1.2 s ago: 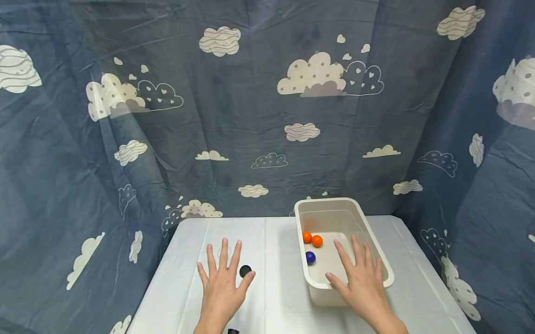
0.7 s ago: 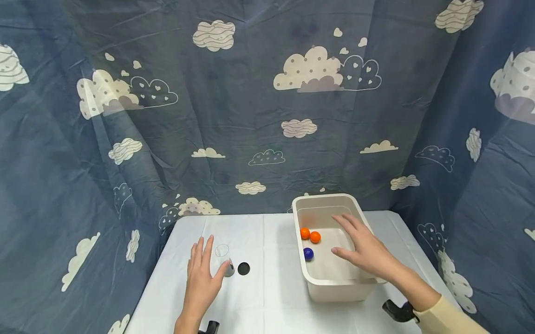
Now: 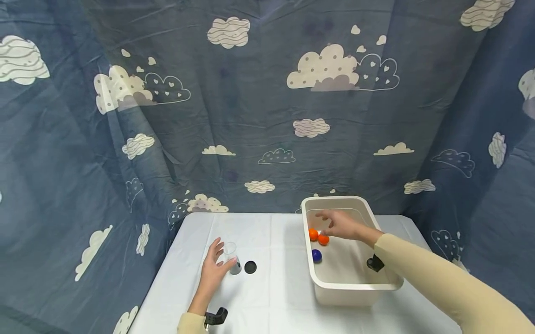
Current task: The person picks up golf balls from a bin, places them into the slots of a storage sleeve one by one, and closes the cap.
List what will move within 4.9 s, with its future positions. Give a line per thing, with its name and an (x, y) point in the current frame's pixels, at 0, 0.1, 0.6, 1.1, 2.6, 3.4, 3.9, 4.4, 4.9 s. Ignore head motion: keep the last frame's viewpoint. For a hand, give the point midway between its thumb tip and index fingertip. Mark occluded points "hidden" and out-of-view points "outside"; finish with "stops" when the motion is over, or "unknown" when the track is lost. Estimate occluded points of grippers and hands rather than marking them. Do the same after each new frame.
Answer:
clear plastic tube sleeve: (232, 258) (232, 258) (235, 261) (236, 260) (244, 250) (260, 256) stops
blue golf ball: (316, 255) (316, 255) (316, 255) (321, 256) (319, 219) (284, 238) (279, 245) (266, 258) (251, 268)
left hand: (235, 246) (237, 246) (244, 252) (245, 251) (257, 244) (274, 251) (278, 254) (278, 255) (274, 253)
right hand: (324, 225) (322, 232) (323, 261) (329, 258) (324, 221) (290, 240) (284, 246) (285, 244) (294, 230)

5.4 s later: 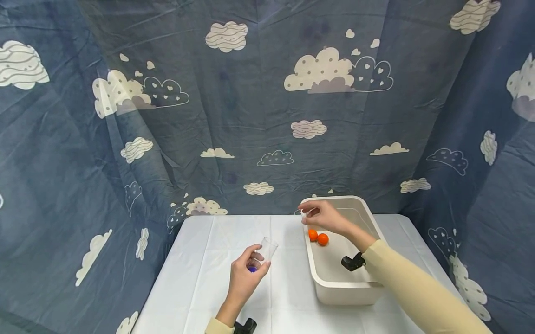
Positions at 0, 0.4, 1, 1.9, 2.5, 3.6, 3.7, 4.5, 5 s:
orange golf ball: (323, 239) (323, 239) (323, 239) (319, 241) (320, 241) (325, 240) (325, 240) (327, 234) (327, 224)
right hand: (308, 214) (315, 213) (324, 226) (328, 244) (326, 245) (334, 244) (334, 244) (333, 238) (331, 229)

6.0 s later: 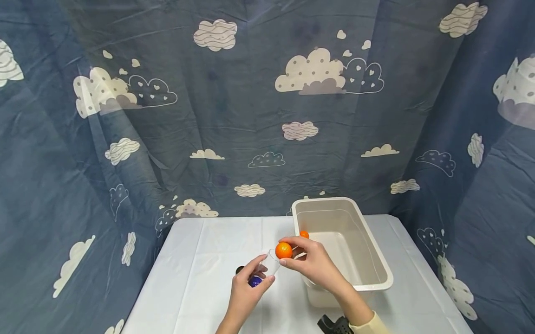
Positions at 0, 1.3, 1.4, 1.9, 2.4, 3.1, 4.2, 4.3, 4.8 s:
clear plastic tube sleeve: (265, 268) (256, 273) (256, 273) (253, 270) (250, 271) stops
blue golf ball: (255, 281) (244, 286) (244, 286) (242, 283) (239, 284) stops
orange golf ball: (283, 250) (254, 278) (254, 277) (251, 274) (249, 274) stops
left hand: (278, 264) (268, 268) (268, 268) (265, 265) (262, 266) stops
right hand: (287, 250) (312, 233) (322, 227) (332, 222) (321, 234) (315, 236) (312, 244) (313, 242) (317, 241)

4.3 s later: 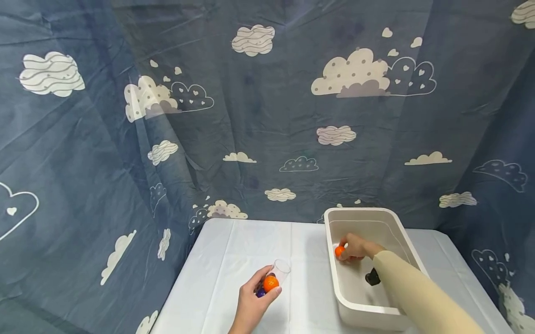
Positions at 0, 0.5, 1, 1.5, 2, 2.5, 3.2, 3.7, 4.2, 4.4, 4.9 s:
clear plastic tube sleeve: (273, 279) (276, 281) (279, 279) (277, 280) (282, 281) (289, 281) (292, 283) (281, 281) (264, 279) (259, 278) (250, 281)
blue golf ball: (261, 292) (265, 293) (268, 292) (266, 292) (270, 293) (277, 292) (280, 294) (269, 294) (255, 292) (250, 292) (240, 296)
orange golf ball: (271, 284) (275, 285) (277, 283) (275, 284) (280, 284) (287, 284) (291, 288) (279, 286) (262, 282) (258, 282) (248, 285)
orange golf ball: (340, 252) (344, 251) (348, 246) (351, 246) (346, 249) (332, 260) (311, 271) (287, 275) (269, 271) (264, 270) (254, 273)
left hand: (284, 274) (288, 276) (291, 275) (291, 276) (295, 275) (302, 277) (306, 281) (294, 278) (278, 274) (273, 273) (263, 275)
right hand: (346, 254) (351, 253) (353, 248) (354, 248) (349, 250) (334, 259) (315, 269) (307, 272) (296, 274) (293, 277) (285, 278)

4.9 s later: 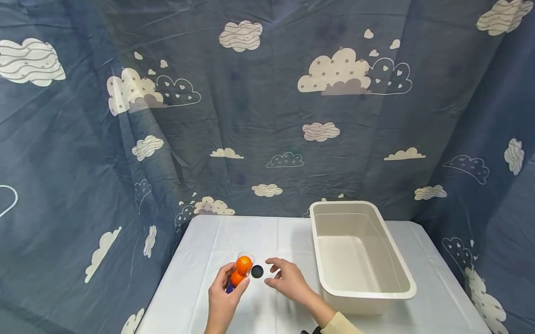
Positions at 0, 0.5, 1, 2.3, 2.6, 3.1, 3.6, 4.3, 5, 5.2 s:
clear plastic tube sleeve: (239, 274) (233, 278) (230, 277) (240, 279) (241, 279) (246, 283) (249, 285) (255, 291) (259, 292) (259, 292)
black round cap: (257, 272) (257, 272) (256, 270) (263, 275) (264, 269) (262, 267) (267, 262) (268, 275) (275, 279) (277, 279)
blue golf ball: (230, 289) (224, 293) (222, 292) (232, 292) (233, 292) (237, 295) (240, 297) (245, 302) stops
orange golf ball: (237, 277) (231, 281) (229, 282) (239, 282) (240, 282) (245, 287) (248, 288) (253, 295) (258, 295) (259, 295)
orange golf ball: (244, 264) (237, 268) (235, 269) (245, 269) (245, 269) (252, 274) (255, 276) (263, 284) (267, 286) (268, 286)
left hand: (252, 268) (245, 271) (243, 271) (253, 272) (254, 272) (260, 277) (263, 280) (270, 287) (275, 288) (276, 288)
right hand: (273, 270) (264, 265) (263, 267) (270, 275) (271, 271) (268, 269) (272, 262) (271, 275) (276, 280) (277, 281)

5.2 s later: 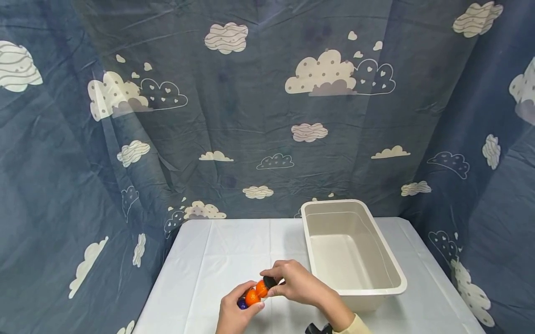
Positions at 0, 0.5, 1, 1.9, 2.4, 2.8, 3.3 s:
clear plastic tube sleeve: (253, 295) (252, 294) (254, 294) (252, 265) (247, 255) (240, 254) (237, 263)
black round cap: (270, 281) (268, 281) (268, 280) (260, 252) (247, 240) (238, 239) (235, 249)
blue golf ball: (242, 303) (242, 303) (244, 302) (244, 275) hidden hidden hidden
orange golf ball: (252, 298) (252, 297) (253, 296) (250, 268) (246, 257) (239, 256) (237, 264)
orange golf ball: (262, 289) (261, 289) (262, 288) (255, 260) (247, 250) (239, 249) (235, 258)
left hand: (270, 290) (269, 289) (270, 288) (265, 260) (258, 247) (250, 246) (246, 255)
right hand: (271, 283) (270, 284) (270, 283) (284, 254) (305, 248) (315, 245) (324, 246)

